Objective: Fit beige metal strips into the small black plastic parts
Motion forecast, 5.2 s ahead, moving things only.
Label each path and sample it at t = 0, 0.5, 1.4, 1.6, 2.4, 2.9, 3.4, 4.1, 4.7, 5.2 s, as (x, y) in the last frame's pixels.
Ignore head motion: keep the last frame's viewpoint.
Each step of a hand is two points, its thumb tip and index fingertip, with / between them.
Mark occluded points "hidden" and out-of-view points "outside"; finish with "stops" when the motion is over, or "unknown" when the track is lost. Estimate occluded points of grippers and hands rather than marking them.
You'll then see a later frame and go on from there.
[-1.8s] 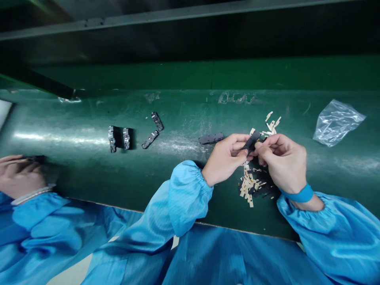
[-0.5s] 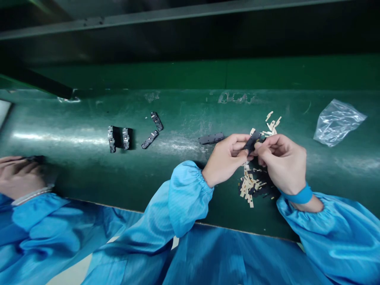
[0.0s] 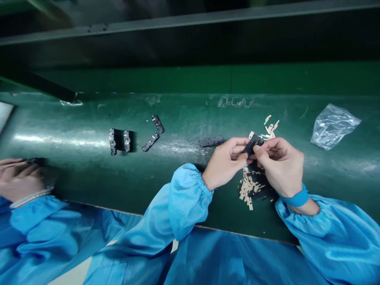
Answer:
small black plastic part: (252, 145) (251, 144) (256, 149) (256, 149) (252, 153) (257, 149) (261, 150) (266, 152) (268, 158) (259, 155)
left hand: (250, 156)/(253, 143) (249, 152)/(247, 146) (252, 159)/(245, 156) (254, 160)/(246, 157) (247, 157)/(251, 152) (254, 155)/(247, 151) (255, 159)/(247, 155) (258, 158)/(247, 154) (256, 161)/(247, 160) (255, 156)/(248, 155)
right hand: (253, 146)/(261, 152) (259, 148)/(269, 138) (257, 153)/(261, 157) (257, 154)/(263, 158) (258, 151)/(261, 155) (262, 149)/(263, 152) (260, 149)/(263, 154) (266, 148)/(263, 150) (261, 156)/(260, 155) (256, 155)/(259, 151)

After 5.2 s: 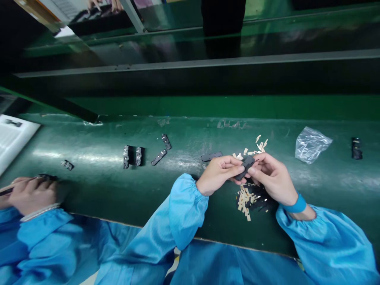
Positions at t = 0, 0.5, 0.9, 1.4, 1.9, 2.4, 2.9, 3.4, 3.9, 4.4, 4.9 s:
small black plastic part: (245, 166) (252, 163) (288, 105) stops
small black plastic part: (211, 156) (212, 156) (212, 156) (218, 156) (232, 157) (233, 158) (236, 164) (235, 163) (235, 160) (236, 165) (231, 158)
beige and black strip: hidden hidden hidden hidden hidden hidden (245, 169) (244, 168) (245, 163) (243, 169) (245, 161)
left hand: (248, 169)/(244, 169) (231, 154)/(233, 156) (210, 161)/(210, 155) (219, 159)/(217, 157) (229, 156)/(230, 158) (230, 159)/(234, 158) (243, 167)/(239, 171) (243, 167)/(241, 164) (237, 162)/(237, 160) (237, 168)/(237, 170) (233, 162)/(236, 156)
right hand: (249, 168)/(252, 165) (260, 153)/(267, 157) (257, 157)/(254, 156) (252, 161)/(254, 164) (246, 182)/(246, 181) (252, 181)/(253, 185) (247, 171)/(248, 172) (247, 169)/(248, 172) (247, 164)/(247, 167) (246, 168)/(244, 170) (249, 164)/(249, 167)

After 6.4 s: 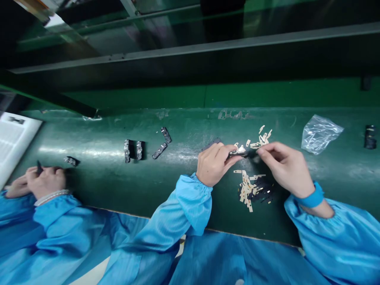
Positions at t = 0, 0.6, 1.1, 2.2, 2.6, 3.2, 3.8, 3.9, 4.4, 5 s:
small black plastic part: (237, 154) (232, 145) (243, 151) (246, 155) (246, 155) (246, 155) (246, 155) (246, 156) (246, 154) (243, 153)
left hand: (241, 157)/(234, 150) (235, 153)/(235, 147) (238, 157)/(244, 154) (239, 159)/(248, 156) (239, 159)/(247, 156) (239, 160)/(248, 157) (241, 161)/(248, 158) (243, 162)/(247, 157) (243, 160)/(243, 156) (244, 160)/(238, 158)
right hand: (259, 150)/(259, 154) (253, 153)/(256, 155) (249, 159)/(254, 159) (247, 160)/(252, 161) (248, 161)/(253, 162) (248, 161)/(253, 162) (249, 161)/(253, 163) (248, 161)/(253, 163) (263, 152)/(262, 149) (250, 158)/(248, 153)

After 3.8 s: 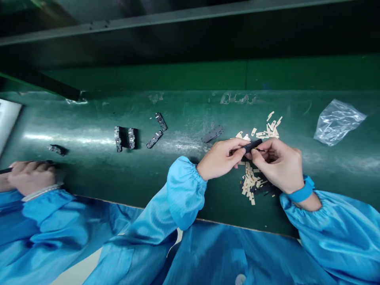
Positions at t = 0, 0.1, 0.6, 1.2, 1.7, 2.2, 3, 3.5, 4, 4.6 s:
left hand: (245, 152)/(252, 148) (247, 152)/(251, 148) (248, 151)/(247, 147) (249, 150)/(241, 149) (251, 154)/(244, 151) (254, 155)/(245, 153) (248, 152)/(247, 150) (253, 153)/(244, 151) (252, 153)/(246, 152) (251, 153)/(248, 152)
right hand: (253, 152)/(259, 154) (253, 152)/(258, 154) (272, 142)/(270, 139) (256, 149)/(254, 143) (257, 150)/(257, 151) (258, 151)/(260, 152) (256, 149)/(260, 146) (256, 149)/(260, 151) stops

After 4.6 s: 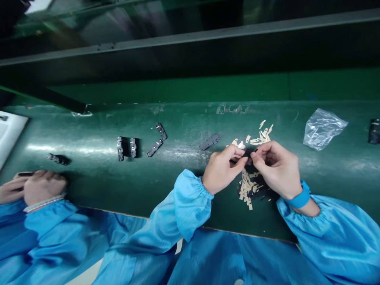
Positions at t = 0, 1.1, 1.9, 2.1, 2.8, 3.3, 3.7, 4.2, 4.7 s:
small black plastic part: (248, 156) (251, 162) (248, 160) (248, 161) (276, 111) (277, 80) stops
small black plastic part: (209, 142) (209, 142) (209, 142) (209, 142) (208, 141) (208, 141) (203, 139) (201, 135) (231, 148)
left hand: (246, 159)/(243, 158) (251, 163)/(243, 159) (249, 160)/(244, 157) (248, 160)/(244, 158) (220, 136)/(221, 141) (209, 144)/(208, 140) (208, 140)/(206, 140) (205, 136)/(205, 138) (234, 150)/(235, 150)
right hand: (252, 154)/(257, 157) (255, 159)/(256, 157) (257, 156)/(258, 153) (263, 150)/(264, 150) (272, 128)/(268, 133) (257, 170)/(257, 170) (257, 171)/(258, 175) (247, 173)/(247, 171) (249, 166)/(250, 164)

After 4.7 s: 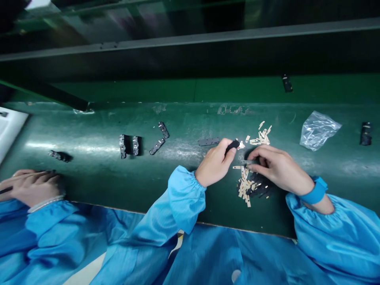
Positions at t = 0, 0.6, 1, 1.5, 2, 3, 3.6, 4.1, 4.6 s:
small black plastic part: (232, 147) (234, 151) (237, 153) (235, 152) (235, 154) (230, 149) (239, 154) (229, 146) (237, 155)
beige and black strip: (248, 162) (248, 163) (249, 159) (248, 157) (249, 167) (242, 159) (247, 154) (248, 152) (246, 156)
left hand: (235, 149)/(235, 149) (241, 153)/(237, 155) (242, 155)/(238, 158) (246, 154)/(239, 157) (248, 157)/(239, 161) (239, 153)/(228, 158) (242, 155)/(241, 154) (235, 149)/(230, 154) (242, 157)/(237, 162)
right hand: (249, 165)/(250, 163) (248, 164)/(252, 158) (248, 161)/(249, 160) (248, 158)/(251, 153) (251, 164)/(245, 164) (249, 160)/(247, 161) stops

